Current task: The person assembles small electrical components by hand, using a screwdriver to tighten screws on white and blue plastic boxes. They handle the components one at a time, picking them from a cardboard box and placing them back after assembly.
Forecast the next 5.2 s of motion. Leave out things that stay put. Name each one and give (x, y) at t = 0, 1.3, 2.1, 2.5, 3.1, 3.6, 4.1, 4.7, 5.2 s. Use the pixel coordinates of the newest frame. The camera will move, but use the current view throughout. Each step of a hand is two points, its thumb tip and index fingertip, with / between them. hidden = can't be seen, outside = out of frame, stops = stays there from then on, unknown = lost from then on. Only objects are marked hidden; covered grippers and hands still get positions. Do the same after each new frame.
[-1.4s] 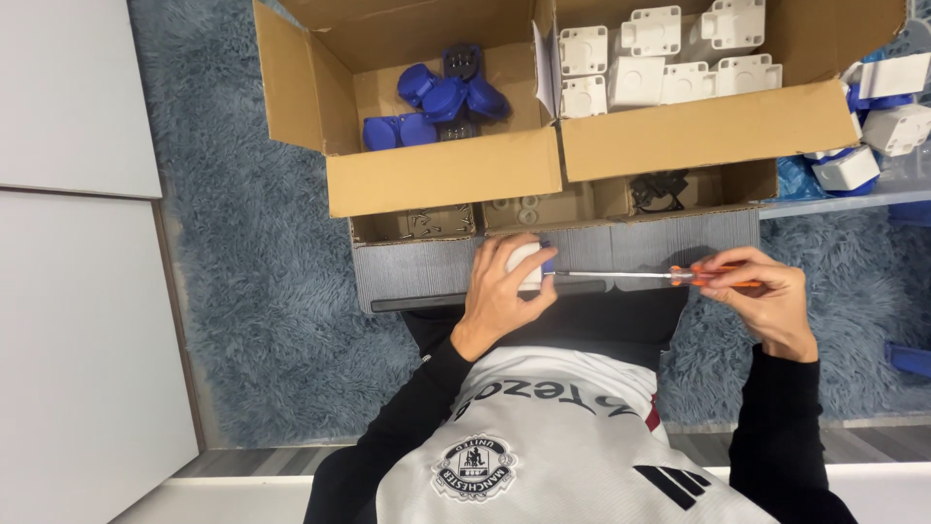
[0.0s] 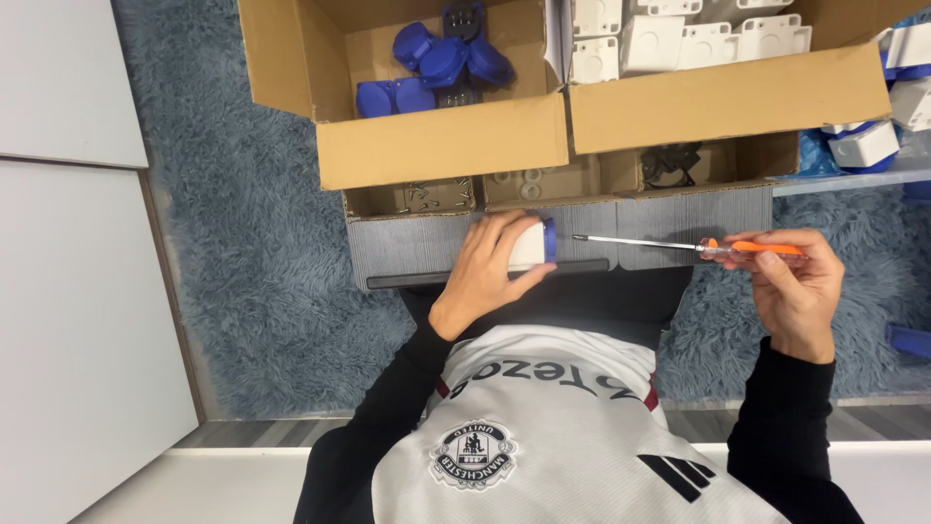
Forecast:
orange-handled screwdriver: (695, 246) (667, 258) (660, 260) stops
left hand: (551, 266)/(535, 220) (545, 249)/(553, 243) (539, 249)/(555, 243) (537, 250)/(557, 242) (538, 249)/(557, 240) (538, 249)/(558, 240) (539, 250)/(559, 242) (541, 251)/(558, 244) (545, 256)/(557, 242)
right hand: (762, 251)/(759, 243) (724, 264)/(727, 253) (701, 273)/(712, 260) (707, 246)/(696, 251) (709, 253)/(696, 246) (718, 254)/(704, 243) (703, 272)/(713, 247) (699, 275)/(711, 248) (696, 272)/(707, 257)

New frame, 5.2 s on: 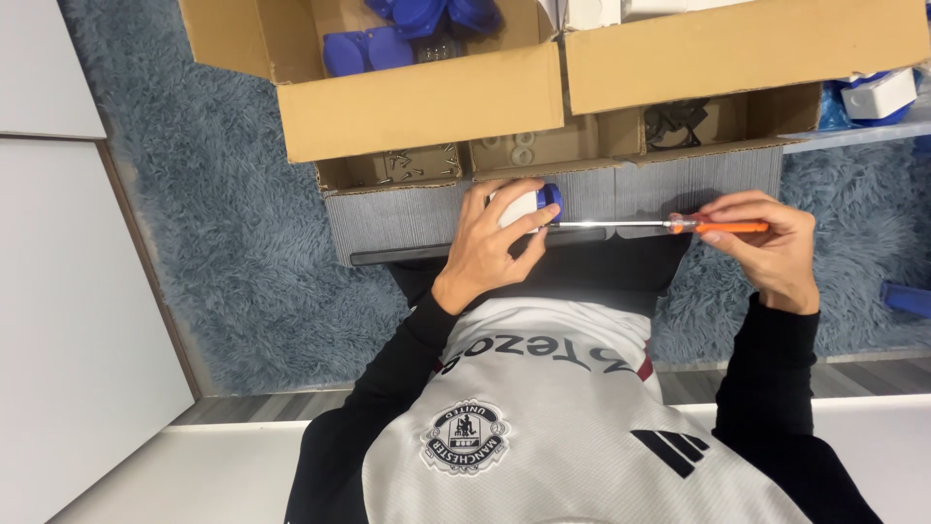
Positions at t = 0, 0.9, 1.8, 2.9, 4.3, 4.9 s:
orange-handled screwdriver: (662, 224) (665, 220) (666, 228) (678, 228) (687, 222) (679, 225)
left hand: (541, 225)/(554, 210) (536, 224)/(554, 213) (538, 222)/(554, 214) (536, 224)/(528, 222) (548, 231)/(533, 212) (544, 225)/(546, 205)
right hand: (701, 237)/(714, 220) (719, 214)/(708, 212) (716, 222)/(706, 214) (741, 247)/(750, 239) (765, 219)/(763, 212) (755, 224)/(754, 217)

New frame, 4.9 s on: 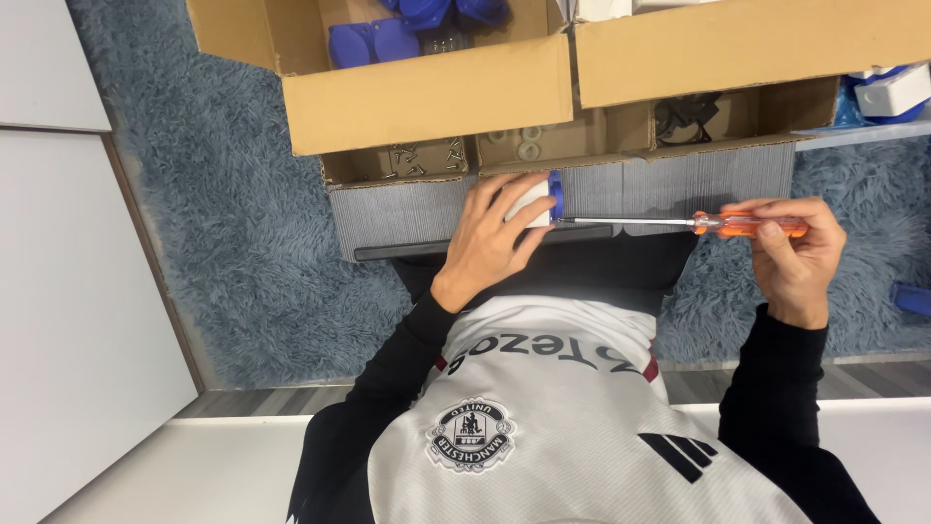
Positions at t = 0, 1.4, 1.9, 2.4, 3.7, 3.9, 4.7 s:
right hand: (762, 222)/(762, 216) (716, 247)/(724, 222) (718, 231)/(727, 211) (725, 212)/(721, 212) (722, 228)/(715, 209) (719, 226)/(720, 217) (713, 232)/(726, 212)

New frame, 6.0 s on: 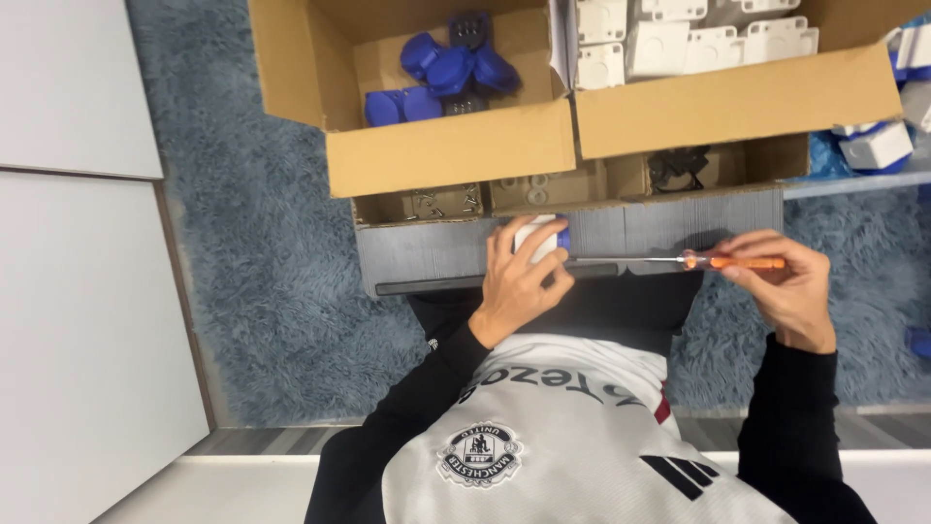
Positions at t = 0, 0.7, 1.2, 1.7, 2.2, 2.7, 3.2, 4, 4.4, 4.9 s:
orange-handled screwdriver: (678, 261) (683, 254) (684, 260) (690, 259) (692, 266) (711, 259) (694, 230) (659, 220) stops
white plastic socket base box: (535, 240) (538, 240) (538, 239) (538, 239) (537, 242) (533, 239) (532, 242) (545, 242) (549, 256) (549, 255)
blue socket cover with black insert: (563, 236) (566, 236) (567, 237) (567, 238) (567, 241) (562, 238) (563, 240) (568, 244) (567, 254) (549, 251)
left hand: (556, 262)/(561, 260) (559, 262)/(561, 259) (559, 261)/(561, 261) (563, 260)/(562, 259) (560, 260)/(563, 262) (557, 262)/(559, 264) (443, 207)/(450, 214) (563, 264)/(578, 238) (567, 281)/(570, 252) (548, 275)/(573, 247)
right hand: (723, 271)/(737, 257) (722, 273)/(734, 253) (727, 277)/(730, 261) (736, 282)/(745, 281) (739, 291)/(773, 307) (758, 287)/(792, 294) (733, 257)/(759, 259) (697, 230)/(704, 230) (693, 233)/(701, 230) (717, 230)/(716, 230)

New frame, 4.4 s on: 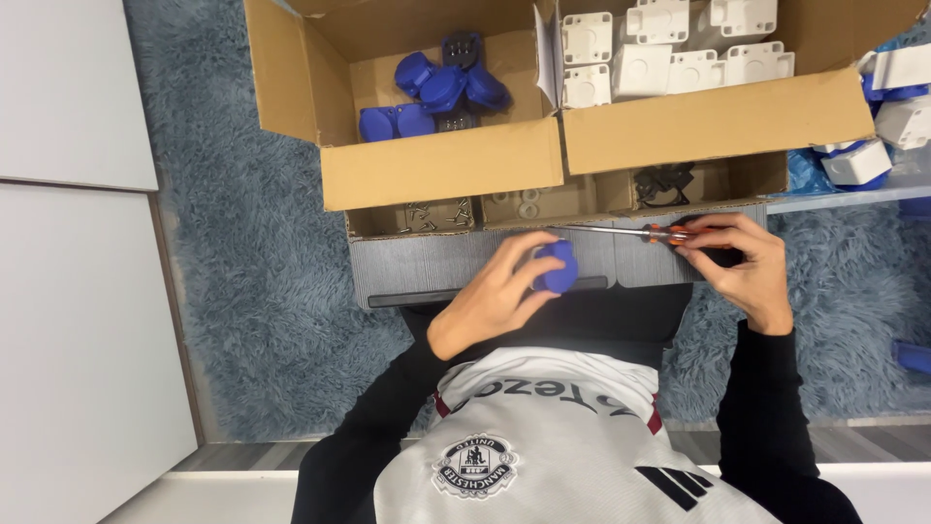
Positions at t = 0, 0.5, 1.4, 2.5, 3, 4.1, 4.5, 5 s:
orange-handled screwdriver: (644, 233) (646, 230) (660, 231) (660, 231) (669, 250) (647, 237) (637, 238) (634, 238)
blue socket cover with black insert: (556, 266) (538, 263) (559, 288) (471, 258) (461, 247) (477, 241) (484, 241) (463, 232)
left hand: (556, 293)/(559, 264) (537, 287)/(562, 259) (563, 323)/(571, 294) (445, 286)/(445, 243) (424, 252)/(448, 225) (455, 230)/(480, 214) (479, 229)/(501, 216) (448, 223)/(468, 209)
right hand: (680, 246)/(687, 244) (701, 244)/(701, 243) (579, 265)/(568, 257) (632, 252)/(629, 249) (650, 240)/(633, 242) (628, 223)/(580, 228) (624, 223)/(578, 229) (619, 223)/(564, 229)

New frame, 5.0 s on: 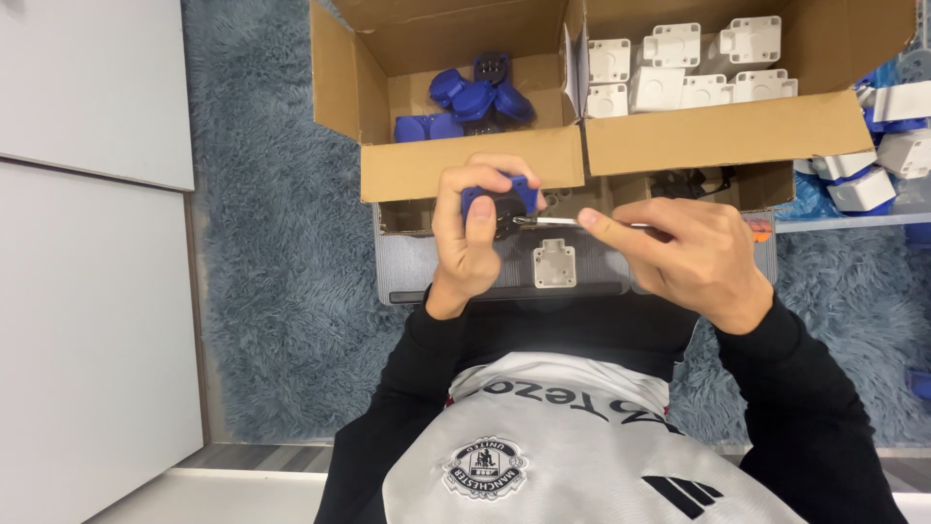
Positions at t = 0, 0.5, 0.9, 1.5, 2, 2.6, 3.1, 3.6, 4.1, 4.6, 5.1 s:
orange-handled screwdriver: (650, 227) (669, 221) (651, 225) (654, 224) (656, 225) (644, 232) (642, 237) (629, 242) (723, 368) (582, 458) (561, 451)
blue socket cover with black insert: (499, 205) (518, 194) (513, 189) (516, 188) (525, 192) (507, 194) (506, 195) (514, 209) (497, 223) (505, 235) (504, 245)
left hand: (486, 198)/(503, 189) (508, 176)/(530, 173) (506, 172)/(524, 165) (502, 167)/(530, 163) (515, 167)/(543, 166) (497, 179)/(526, 165) (487, 183)/(521, 172) (499, 193)/(531, 185) (477, 212)/(510, 203) (499, 228)/(523, 216) (494, 238)/(521, 225)
right hand: (636, 215)/(586, 217) (642, 202)/(596, 206) (640, 209)/(588, 206) (630, 210)/(589, 204) (635, 212)/(596, 207) (631, 214)/(590, 211) (622, 223)/(585, 222) (609, 234)/(576, 235) (694, 396)/(673, 397) (702, 515)/(676, 460) (675, 507)/(647, 456)

